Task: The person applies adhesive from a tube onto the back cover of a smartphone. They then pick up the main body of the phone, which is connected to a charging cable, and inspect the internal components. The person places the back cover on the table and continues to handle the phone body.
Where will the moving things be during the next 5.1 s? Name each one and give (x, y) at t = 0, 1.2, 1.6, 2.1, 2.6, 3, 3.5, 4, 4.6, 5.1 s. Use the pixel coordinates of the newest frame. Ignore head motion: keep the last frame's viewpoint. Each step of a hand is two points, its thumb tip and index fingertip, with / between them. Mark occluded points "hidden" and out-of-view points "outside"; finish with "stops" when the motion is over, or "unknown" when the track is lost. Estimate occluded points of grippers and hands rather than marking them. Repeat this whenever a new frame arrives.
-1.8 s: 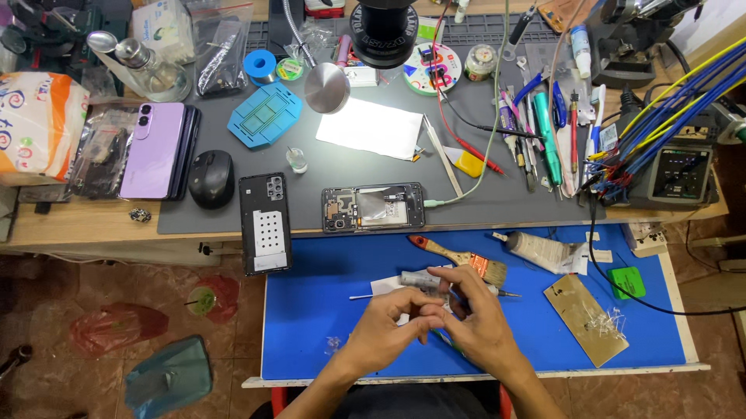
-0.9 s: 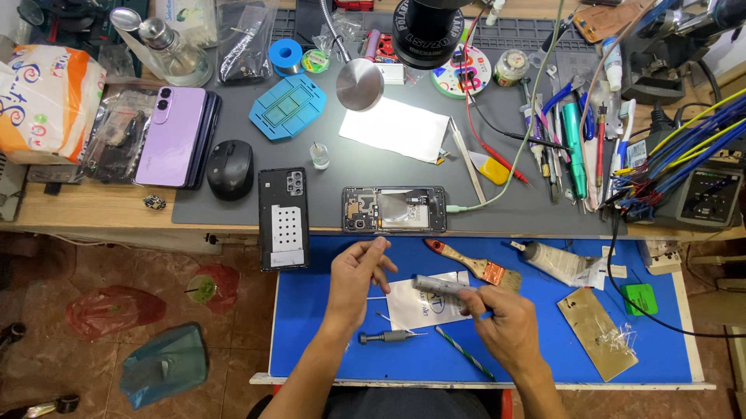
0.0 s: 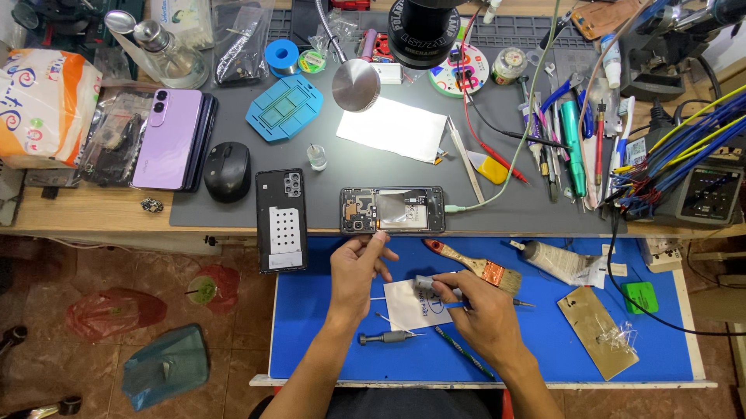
thin blue pry tool: (452, 305) (424, 251) (422, 253) (422, 255) (423, 254) (429, 261) (439, 278) (432, 298) (416, 141) (449, 189)
small pale piece of tape: (382, 236) (377, 240) (382, 239) (383, 235) (383, 237) (390, 256) (401, 268) (399, 267) hidden hidden
left hand: (383, 233)/(390, 242) (381, 246)/(381, 238) (386, 238)/(389, 235) (386, 233)/(387, 237) (386, 234)/(386, 240) (393, 259)/(395, 259) (402, 274)/(406, 277) (401, 273)/(410, 283) (375, 287)/(383, 277) (364, 316)/(394, 267)
right hand: (438, 289)/(434, 278) (416, 234)/(412, 221) (413, 236)/(412, 222) (413, 239)/(413, 221) (415, 238)/(414, 222) (417, 238)/(412, 225) (409, 273)/(406, 272) (434, 280)/(409, 266) (441, 142)/(409, 131) (401, 324)/(381, 298)

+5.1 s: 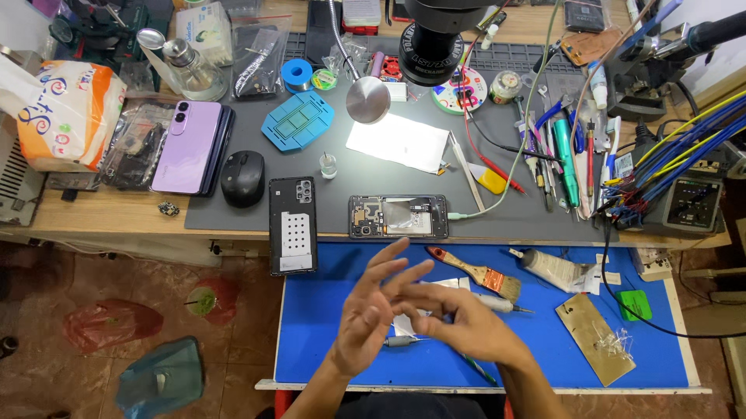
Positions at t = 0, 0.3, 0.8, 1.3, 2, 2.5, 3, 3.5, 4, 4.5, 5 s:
thin blue pry tool: (452, 200) (474, 232) (517, 295) (493, 255) (483, 242) (488, 241) (503, 251) (487, 273) (474, 272) (451, 258) (430, 242)
left hand: (378, 307)/(404, 263) (439, 352)/(454, 306) (371, 294)/(387, 319) (444, 247)/(446, 219) (447, 237)/(441, 229) (451, 240)/(444, 201) (462, 271)/(443, 281) (432, 276)/(429, 305) (397, 279)/(403, 268) (368, 260)/(344, 227) (367, 257)/(358, 228)
right hand: (410, 320)/(388, 298) (408, 326)/(404, 328) (490, 290)/(495, 261) (475, 264)/(472, 244) (472, 259)/(468, 241) (477, 266)/(475, 248) (492, 264)/(487, 267) (458, 266)/(454, 263) (473, 272)/(467, 274) (443, 262)/(448, 244) (434, 245)/(434, 237)

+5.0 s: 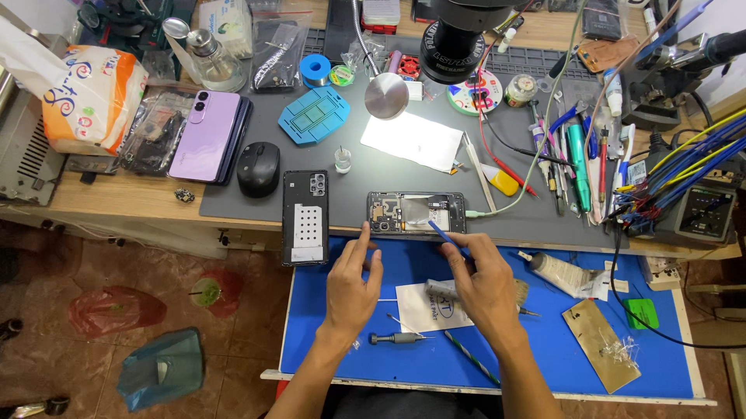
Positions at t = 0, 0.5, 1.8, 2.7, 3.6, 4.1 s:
thin blue pry tool: (445, 237) (457, 249) (510, 288) stops
left hand: (377, 253)/(368, 224) (383, 252)/(368, 220) (452, 355)/(485, 307) (435, 349)/(481, 305) (431, 336)/(476, 300) (429, 329)/(477, 298)
right hand: (445, 244)/(445, 236) (457, 259)/(453, 251) (413, 336)/(405, 291) (412, 335)/(405, 296) (409, 328)/(406, 287) (410, 321)/(405, 278)

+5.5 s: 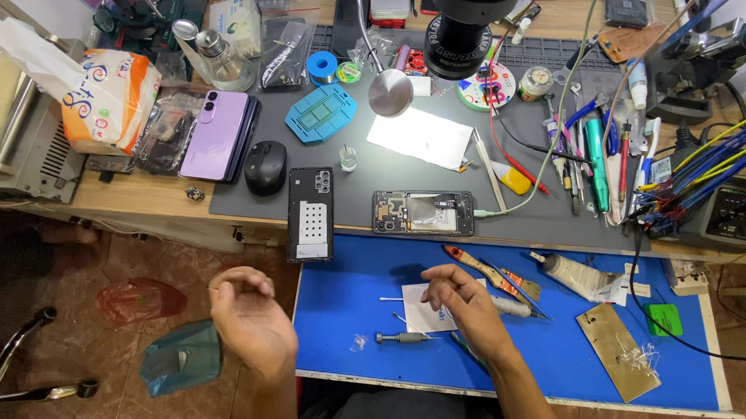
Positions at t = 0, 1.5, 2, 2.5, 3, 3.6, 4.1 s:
black phone back cover: (310, 214) (415, 247) (422, 250) (448, 260) (457, 264) (431, 206) (416, 204)
left hand: (228, 289)/(243, 282) (400, 283)/(400, 267) (409, 286)/(406, 273) (431, 292)/(433, 275) (441, 298)/(445, 273) (365, 245)/(343, 188) (381, 239)/(371, 172)
right hand: (439, 285)/(424, 277) (438, 274)/(438, 253) (478, 267)/(448, 294) (488, 290)/(454, 262) (474, 308)/(443, 259) (451, 234)/(440, 198) (438, 232)/(428, 198)

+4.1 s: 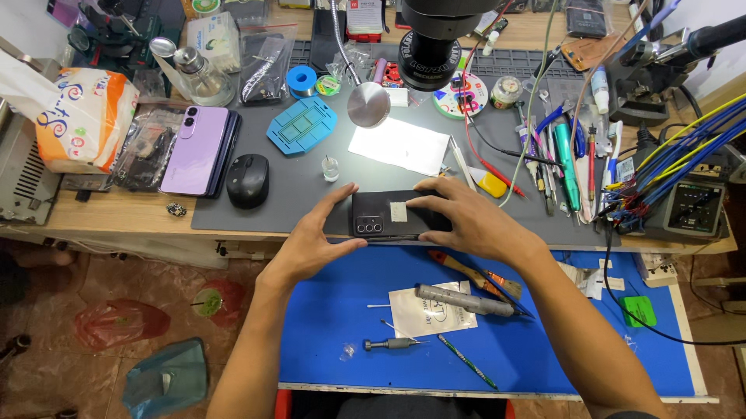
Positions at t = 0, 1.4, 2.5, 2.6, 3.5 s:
black phone back cover: (400, 213) (373, 259) (308, 254) (306, 258) (361, 275)
white cotton swab: (379, 306) hidden (370, 303) (383, 291) (426, 259)
left hand: (366, 249)/(355, 184) (343, 252)/(390, 231) (274, 248)/(330, 219) (269, 252)/(328, 222) (325, 257)/(391, 246)
right hand: (422, 239)/(410, 207) (432, 263)/(391, 282) (375, 305)/(383, 302) (384, 287)/(380, 284) (426, 265)/(438, 235)

